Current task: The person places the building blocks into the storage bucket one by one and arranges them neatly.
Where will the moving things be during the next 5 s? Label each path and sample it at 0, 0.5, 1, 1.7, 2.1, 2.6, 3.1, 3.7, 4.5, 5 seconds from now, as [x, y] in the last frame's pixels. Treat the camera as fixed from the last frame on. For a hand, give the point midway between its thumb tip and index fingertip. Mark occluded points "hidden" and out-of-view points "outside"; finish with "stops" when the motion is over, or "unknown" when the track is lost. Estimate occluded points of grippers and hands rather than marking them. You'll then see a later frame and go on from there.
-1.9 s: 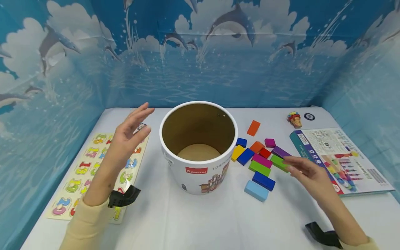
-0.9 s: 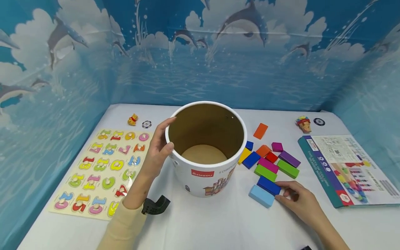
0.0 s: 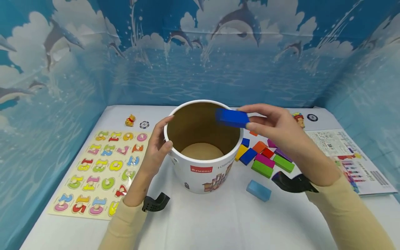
dark blue long block: [233, 118] [185, 141] [195, 147] [208, 156] stops
light blue block: [259, 190] [259, 190] [259, 190] [259, 190] [261, 185] [261, 179] [235, 126] [206, 145] hidden hidden
right hand: [250, 117] [197, 136] [197, 145] [279, 171] [270, 188] [270, 173] [245, 118] [207, 140] [208, 132] [286, 145]

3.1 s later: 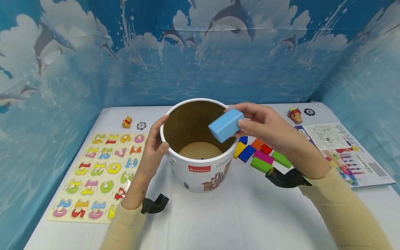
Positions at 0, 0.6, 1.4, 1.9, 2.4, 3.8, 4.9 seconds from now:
light blue block: [226, 125] [197, 146] hidden hidden hidden hidden hidden
green block: [261, 165] [261, 165] [261, 165] [261, 165] [260, 165] [233, 104] hidden
right hand: [239, 117] [200, 141] [202, 132] [283, 144] [275, 167] [245, 103] [197, 120]

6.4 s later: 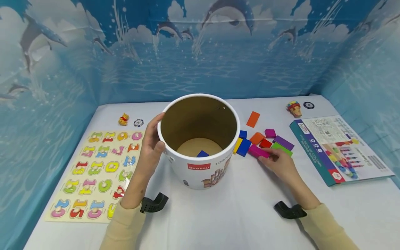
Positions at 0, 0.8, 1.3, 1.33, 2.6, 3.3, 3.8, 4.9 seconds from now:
magenta long block: [259, 152] [201, 108] [187, 127] [187, 128] [186, 152] stops
green block: [282, 149] [282, 149] [282, 149] [282, 149] [281, 153] [277, 153] [254, 110] [189, 150]
right hand: [266, 153] [213, 104] [196, 121] [197, 122] [295, 153] [288, 146] [270, 106] [196, 131]

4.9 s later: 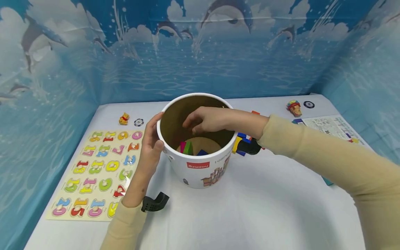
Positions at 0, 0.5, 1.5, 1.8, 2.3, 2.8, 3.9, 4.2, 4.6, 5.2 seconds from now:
purple long block: [278, 141] [278, 141] [277, 139] [274, 137] [241, 97] [182, 127] hidden hidden hidden hidden
red block: [263, 144] [263, 144] [263, 144] [263, 144] [263, 144] [263, 144] [263, 144] [263, 144] [262, 145] [258, 121]
right hand: [195, 129] [239, 91] [285, 136] [283, 135] [255, 95] [192, 121] [274, 121] [273, 139] [268, 144] [268, 120]

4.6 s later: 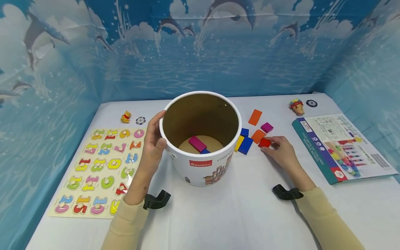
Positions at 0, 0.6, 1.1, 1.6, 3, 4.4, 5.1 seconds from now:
red block: [264, 143] [262, 119] [209, 116] [193, 138] [195, 147] stops
short orange block: [258, 136] [258, 136] [258, 136] hidden [256, 136] [193, 106] [188, 138]
right hand: [270, 143] [271, 118] [216, 114] [198, 135] [264, 133] [203, 104] [197, 133]

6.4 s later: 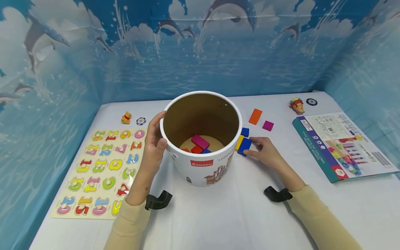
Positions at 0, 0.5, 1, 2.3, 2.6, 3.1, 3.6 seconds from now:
flat blue block: [244, 147] [245, 146] [259, 106] hidden hidden hidden hidden
right hand: [254, 144] [252, 145] [267, 97] [199, 105] [255, 103] [244, 142] [246, 139]

